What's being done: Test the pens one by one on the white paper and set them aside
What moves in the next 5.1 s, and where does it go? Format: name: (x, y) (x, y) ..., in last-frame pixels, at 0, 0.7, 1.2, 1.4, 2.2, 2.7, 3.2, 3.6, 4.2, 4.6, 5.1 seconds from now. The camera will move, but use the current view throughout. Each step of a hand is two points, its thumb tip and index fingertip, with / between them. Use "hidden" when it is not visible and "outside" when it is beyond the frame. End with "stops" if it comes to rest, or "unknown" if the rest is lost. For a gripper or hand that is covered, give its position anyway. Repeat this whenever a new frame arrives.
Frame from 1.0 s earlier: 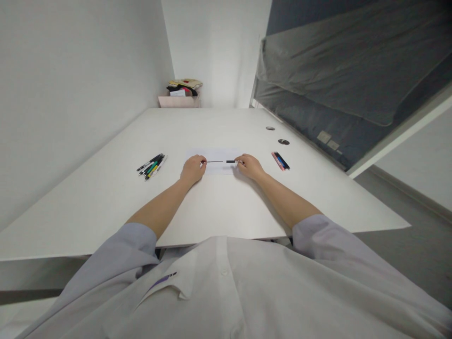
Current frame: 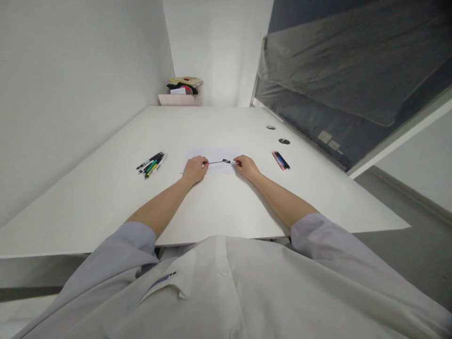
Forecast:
thin black ink refill: (215, 163) (221, 165) (230, 165) stops
small pen tip cone: (206, 164) (211, 165) (210, 164) (210, 165) (216, 167) (212, 166) stops
left hand: (206, 165)/(208, 165) (211, 166)/(213, 167) (211, 166)/(213, 167) (211, 166)/(213, 167) (216, 170)/(218, 168) (212, 167)/(213, 167) (212, 167)/(214, 167) (210, 168)/(205, 159) stops
right hand: (237, 166)/(232, 162) (228, 168)/(224, 163) (230, 167)/(227, 167) (232, 166)/(228, 167) (223, 170)/(220, 170) (228, 169)/(226, 169) (226, 170)/(225, 171) (233, 167)/(235, 157) (232, 170)/(233, 163) stops

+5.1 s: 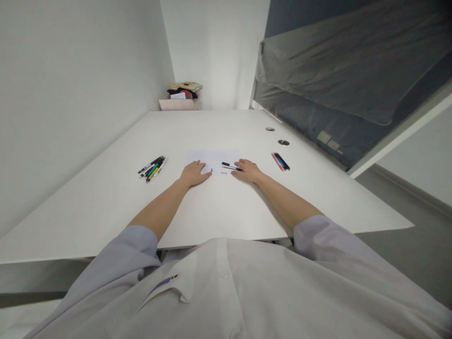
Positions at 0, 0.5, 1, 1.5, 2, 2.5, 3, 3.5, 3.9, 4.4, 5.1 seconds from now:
left hand: (211, 173)/(204, 164) (211, 173)/(204, 165) (213, 173)/(209, 161) (220, 180)/(221, 172) (218, 175)/(219, 172) (215, 172)/(216, 174) (215, 172)/(216, 174) (216, 172)/(218, 174) (217, 171)/(219, 172) (215, 172)/(215, 168) (215, 172)/(219, 171)
right hand: (232, 172)/(233, 165) (232, 172)/(233, 165) (232, 169)/(234, 162) (229, 171)/(227, 169) (230, 171)/(229, 171) (230, 170)/(229, 172) (228, 171)/(224, 172) stops

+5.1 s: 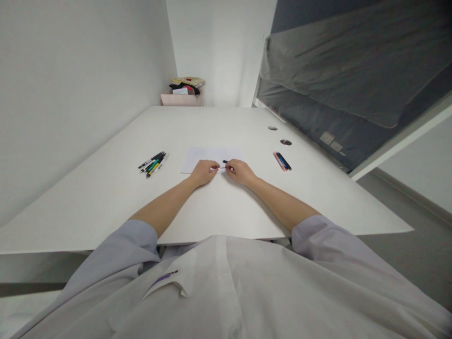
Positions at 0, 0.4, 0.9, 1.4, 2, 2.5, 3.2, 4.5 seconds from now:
thin black ink refill: (226, 168) (225, 168) (225, 168) (226, 169) (217, 167) (216, 165) (213, 163) hidden
small pen tip cone: (217, 168) (217, 168) (217, 168) (219, 169) (209, 166) (208, 165) (206, 164) (214, 165)
left hand: (216, 169)/(220, 169) (216, 169)/(220, 167) (216, 169)/(220, 167) (220, 171)/(222, 171) (210, 168)/(213, 168) (209, 167)/(212, 167) (206, 164)/(208, 164) (214, 168)/(217, 166)
right hand: (228, 170)/(224, 170) (228, 170)/(222, 169) (228, 169)/(222, 170) (227, 171)/(224, 172) (237, 162)/(234, 160) (234, 164)/(232, 165) (238, 163)/(235, 162) (229, 168)/(225, 166)

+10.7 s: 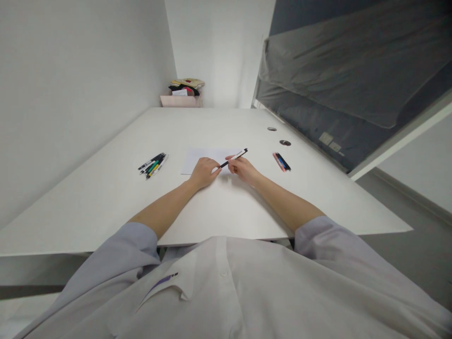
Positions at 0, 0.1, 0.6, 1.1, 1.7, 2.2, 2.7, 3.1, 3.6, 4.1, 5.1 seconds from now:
white pen with black grip: (232, 159) (236, 161) (251, 157) (245, 159) (249, 157) (233, 163) (231, 161) (230, 161) (222, 168) (252, 157) (277, 163)
left hand: (220, 170)/(220, 169) (222, 170)/(222, 170) (215, 172)/(213, 167) (216, 172)/(213, 168) (216, 171)/(214, 165) (219, 168)/(220, 168) (218, 169)/(218, 170) (216, 166)/(216, 166) (210, 163)/(213, 160) (210, 168)/(208, 153) (210, 170)/(209, 158)
right hand: (227, 159)/(225, 160) (222, 165)/(222, 167) (239, 159)/(239, 161) (235, 162)/(236, 164) (235, 160)/(236, 161) (233, 151)/(226, 163) (247, 144)/(231, 160) (244, 145)/(231, 158) (227, 175)/(226, 175) (256, 162)/(254, 163) (277, 163)/(278, 164)

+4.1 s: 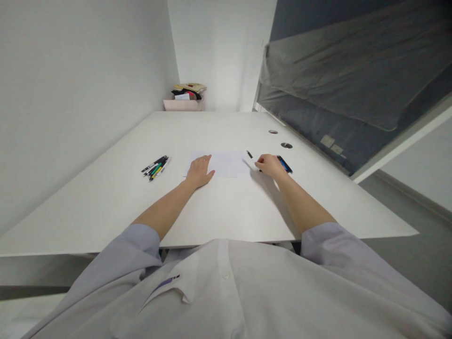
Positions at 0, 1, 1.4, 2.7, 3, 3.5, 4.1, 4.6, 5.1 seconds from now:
white pen with black grip: (254, 160) (279, 166) stops
slim white pen: (165, 168) (165, 168) (165, 168) (165, 168) (165, 168) (168, 167) (172, 166) (190, 162) (215, 166)
left hand: (213, 171)/(211, 156) (213, 172)/(212, 161) (213, 171)/(213, 160) (206, 174)/(205, 168) (199, 168)/(198, 166) (175, 166)/(174, 162) (175, 165)/(176, 162) (188, 160)/(184, 147) (209, 166)/(204, 162)
right hand: (258, 165)/(256, 166) (279, 166)/(280, 167) (280, 164)/(282, 165) (242, 172)/(241, 170) (242, 172)/(240, 170) (242, 172)/(240, 170) (242, 172)/(240, 170) (242, 172)/(240, 169) (229, 174)/(225, 171)

